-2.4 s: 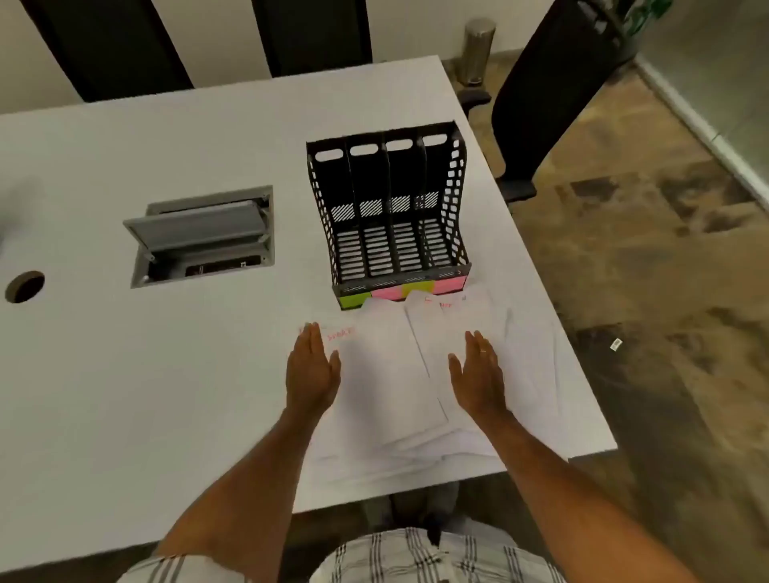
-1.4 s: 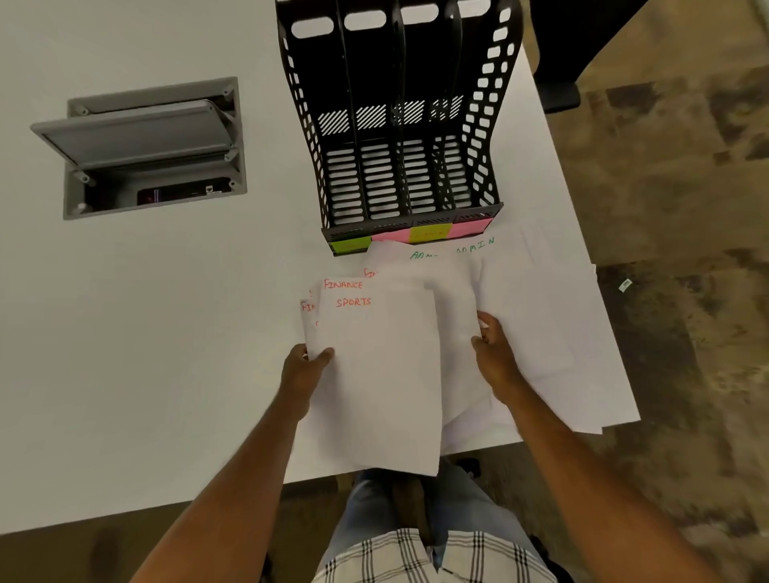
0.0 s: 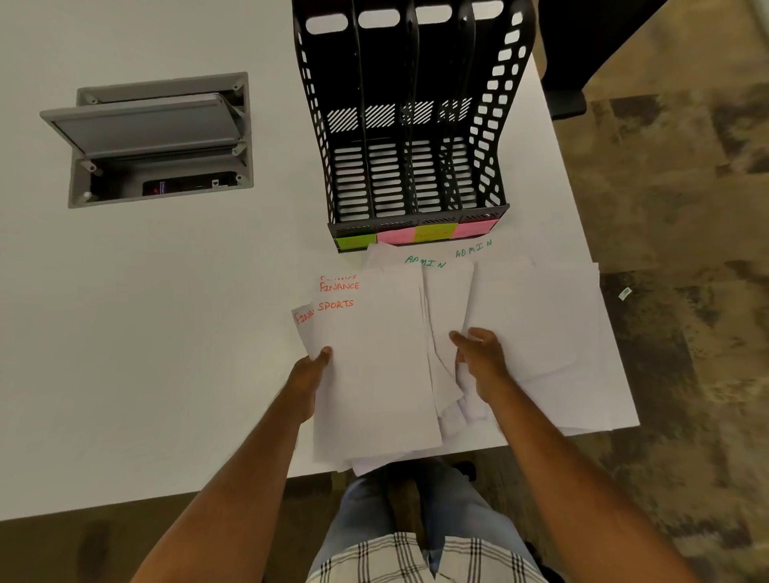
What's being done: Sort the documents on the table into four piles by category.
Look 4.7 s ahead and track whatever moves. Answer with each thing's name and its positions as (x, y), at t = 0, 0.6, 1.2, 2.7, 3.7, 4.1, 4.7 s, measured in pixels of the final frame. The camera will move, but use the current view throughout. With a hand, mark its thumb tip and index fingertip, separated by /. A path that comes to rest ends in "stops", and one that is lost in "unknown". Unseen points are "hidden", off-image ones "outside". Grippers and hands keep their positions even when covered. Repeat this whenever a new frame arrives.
stack of labelled papers: (382, 363) (379, 359) (376, 354) (378, 360) (364, 367) (379, 361) (378, 362)
left hand: (330, 347)/(331, 352) (340, 352)/(334, 353) (305, 328)/(331, 334) (344, 344)/(336, 341) (339, 342)/(339, 345) (352, 344)/(345, 337) (341, 346)/(333, 347)
right hand: (452, 333)/(465, 333) (488, 304)/(491, 288) (434, 353)/(439, 322) (521, 316)/(567, 313) (479, 339)/(488, 300) (436, 363)/(434, 330) (476, 334)/(498, 336)

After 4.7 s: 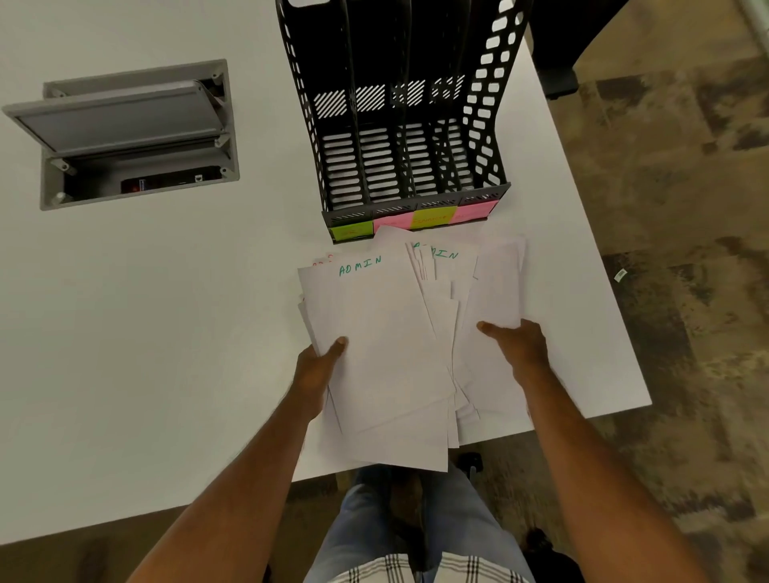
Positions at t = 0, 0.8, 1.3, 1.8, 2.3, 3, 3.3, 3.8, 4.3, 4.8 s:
stack of labelled papers: (382, 355) (390, 351) (394, 352) (399, 353) (410, 349) (415, 356) (405, 351) (396, 351) (390, 351) (399, 351)
sheet marked HR: (493, 327) (398, 342) (405, 348) (408, 351) (437, 348) (449, 362) (417, 356) (399, 351) (385, 349) (394, 341)
left hand: (343, 340)/(334, 342) (335, 369)/(344, 351) (355, 347)/(338, 338) (347, 325)/(353, 321) (403, 350)/(399, 332) (351, 331)/(355, 334) (348, 336)/(357, 342) (354, 339)/(319, 343) (345, 354)/(344, 346) (355, 345)/(343, 337)
right hand: (482, 320)/(504, 322) (424, 339)/(433, 321) (426, 337)/(436, 321) (428, 338)/(434, 325) (461, 336)/(476, 308) (480, 355)/(501, 342) (469, 353)/(468, 328) (457, 343)/(448, 317) (457, 335)/(467, 314) (450, 331)/(465, 317)

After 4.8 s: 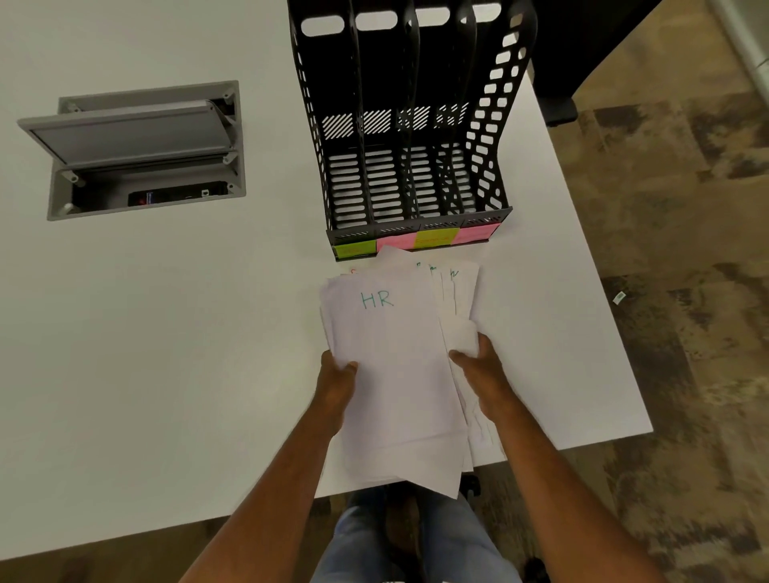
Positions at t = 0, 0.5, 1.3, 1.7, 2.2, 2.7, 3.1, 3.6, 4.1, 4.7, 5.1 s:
stack of labelled papers: (399, 370) (408, 368) (438, 271) (449, 288) (445, 309) (430, 277) (409, 189) (436, 125) (438, 144) (429, 153) (424, 300)
sheet marked HR: (394, 361) (403, 360) (422, 285) (445, 309) (431, 357) (433, 344) (473, 266) (472, 193) (459, 180) (443, 167) (426, 311)
left hand: (355, 363)/(343, 354) (369, 355)/(357, 355) (377, 302)/(362, 274) (399, 318)/(389, 282) (407, 314)/(403, 277) (388, 278)/(381, 275) (351, 210)/(352, 200) (365, 164)/(362, 139) (333, 163)/(351, 144) (416, 235)/(400, 207) (388, 323)/(378, 301)
right hand: (451, 351)/(465, 337) (458, 341)/(476, 341) (494, 311)/(517, 282) (465, 314)/(506, 277) (475, 316)/(492, 285) (476, 326)/(488, 304) (547, 319)/(572, 271) (528, 260)/(533, 213) (543, 250)/(545, 209) (520, 256)/(543, 214) (473, 335)/(489, 305)

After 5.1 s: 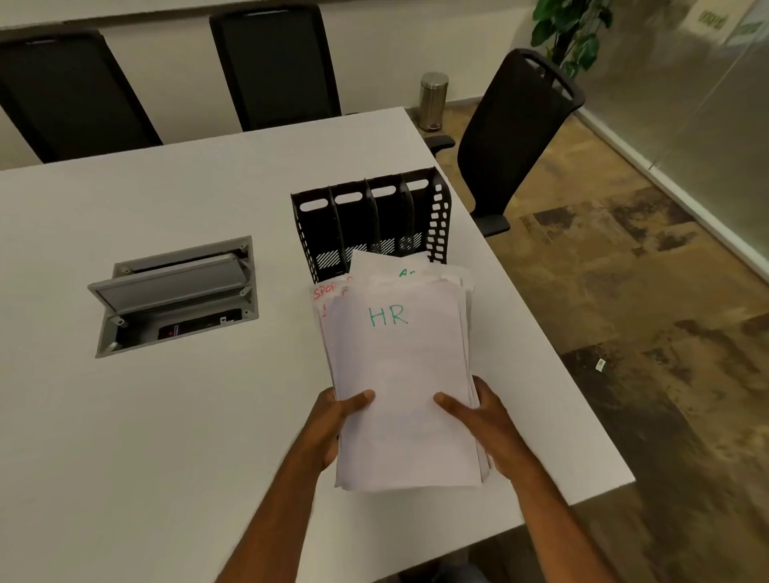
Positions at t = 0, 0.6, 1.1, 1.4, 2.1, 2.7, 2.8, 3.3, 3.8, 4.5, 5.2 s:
stack of labelled papers: (401, 380) (412, 432) (399, 446) (406, 453) (413, 453) (402, 451) (404, 450) (399, 450) (333, 469) (307, 472) (310, 464)
sheet marked HR: (402, 387) (427, 424) (510, 404) (524, 415) (538, 406) hidden hidden hidden hidden hidden hidden
sheet marked HR: hidden hidden (402, 443) (407, 450) (441, 425) (516, 410) stops
sheet marked ADMIN: hidden hidden hidden hidden hidden (397, 456) (401, 454) (399, 452) (399, 417) (425, 433) (432, 427)
sheet marked FINANCE: hidden hidden hidden hidden hidden hidden hidden hidden (315, 469) (306, 465) (301, 459)
left hand: (377, 401)/(369, 387) (375, 451)/(374, 444) (364, 463)/(360, 461) (370, 471)/(365, 469) (392, 471)/(390, 466) (369, 477)/(363, 473) (372, 474)/(367, 470) (370, 474)/(365, 469) (307, 489)/(306, 483) (265, 497)/(266, 491) (274, 487)/(280, 481)
right hand: (438, 400)/(451, 378) (469, 422)/(470, 434) (550, 423)/(558, 406) (556, 432)/(581, 398) (481, 420)/(477, 424) (548, 427)/(564, 403) (535, 418)/(552, 398) (438, 443)/(451, 430) (442, 433)/(436, 440) (466, 444)/(470, 444) (361, 452)/(372, 460)

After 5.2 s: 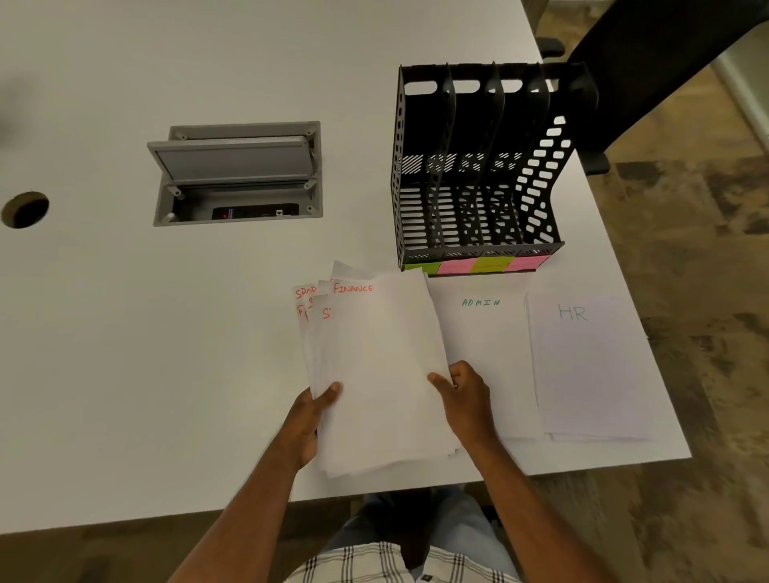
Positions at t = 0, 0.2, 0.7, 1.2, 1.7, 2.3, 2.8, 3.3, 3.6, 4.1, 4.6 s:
stack of labelled papers: (377, 373) (370, 372) (337, 354) (301, 337) (289, 362) (284, 360) (280, 364) (215, 322) (200, 327) (240, 355) (245, 359)
sheet marked FINANCE: (387, 368) (391, 361) (468, 337) (404, 364) (423, 355) stops
sheet marked SPORTS: hidden hidden (340, 359) (301, 345) (291, 369) (286, 370) (294, 351) (370, 335) (311, 353) (306, 320) hidden
sheet marked SPORTS: hidden hidden hidden hidden hidden hidden (246, 345) (235, 319) (218, 319) (269, 343) (294, 325)
left hand: (340, 386)/(342, 382) (329, 385)/(332, 379) (294, 374)/(298, 366) (252, 363)/(262, 353) (241, 377)/(248, 369) (242, 378)/(253, 372) (230, 380)/(244, 374) (173, 364)/(191, 354) (157, 372)/(176, 360) (184, 380)/(201, 373) (192, 382)/(205, 372)
right hand: (432, 373)/(445, 383) (444, 366)/(446, 389) (504, 364)/(496, 374) (428, 381)/(439, 367) (415, 404)/(434, 373) (316, 369)/(343, 351) (346, 353)/(340, 370) (385, 353)/(385, 364) (330, 373)/(333, 379) (309, 334)/(310, 338) (335, 338)/(330, 351)

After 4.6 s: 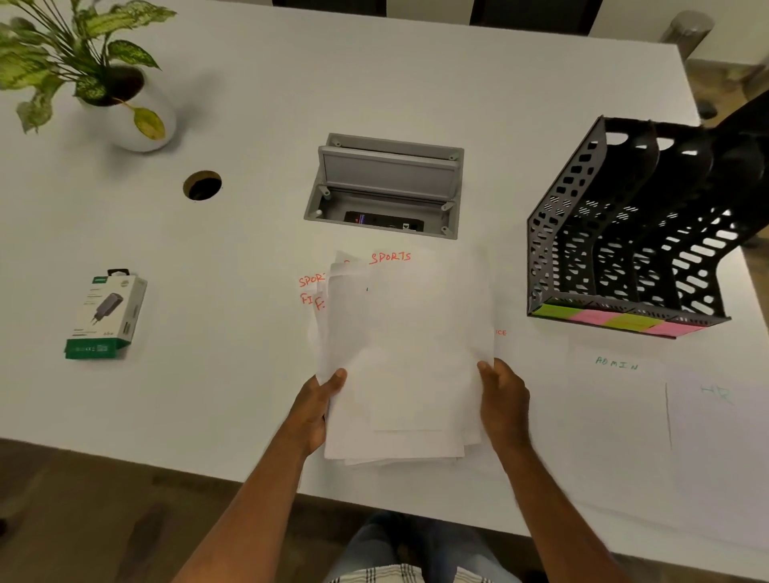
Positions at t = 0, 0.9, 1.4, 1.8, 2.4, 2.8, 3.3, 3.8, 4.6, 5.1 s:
stack of labelled papers: (390, 363) (333, 351) (420, 362) (504, 383) (545, 391) (523, 373) (541, 391) (559, 402) (548, 401) (534, 400)
sheet marked SPORTS: (428, 339) (436, 375) (409, 372) (390, 369) stops
sheet marked ADMIN: hidden (318, 345) (428, 361) (594, 391) (702, 411) (750, 444) outside outside outside hidden
sheet marked ADMIN: hidden hidden hidden hidden hidden (526, 371) (546, 390) (584, 401) (597, 406) (634, 409)
left hand: (346, 373)/(350, 366) (288, 361)/(298, 353) (374, 367)/(379, 363) (456, 382)/(453, 374) (509, 396)/(500, 386) (482, 383)/(475, 374) (500, 398)/(492, 389) (507, 403)/(497, 395) (505, 402)/(497, 399) (492, 404)/(486, 397)
right hand: (486, 364)/(479, 376) (441, 404)/(471, 388) (482, 381)/(492, 395) (575, 401)/(572, 411) (646, 413)/(630, 408) (689, 448)/(711, 433) (649, 412)/(653, 405) (644, 415)/(644, 437) (667, 429)/(666, 431) (695, 440)/(693, 445)

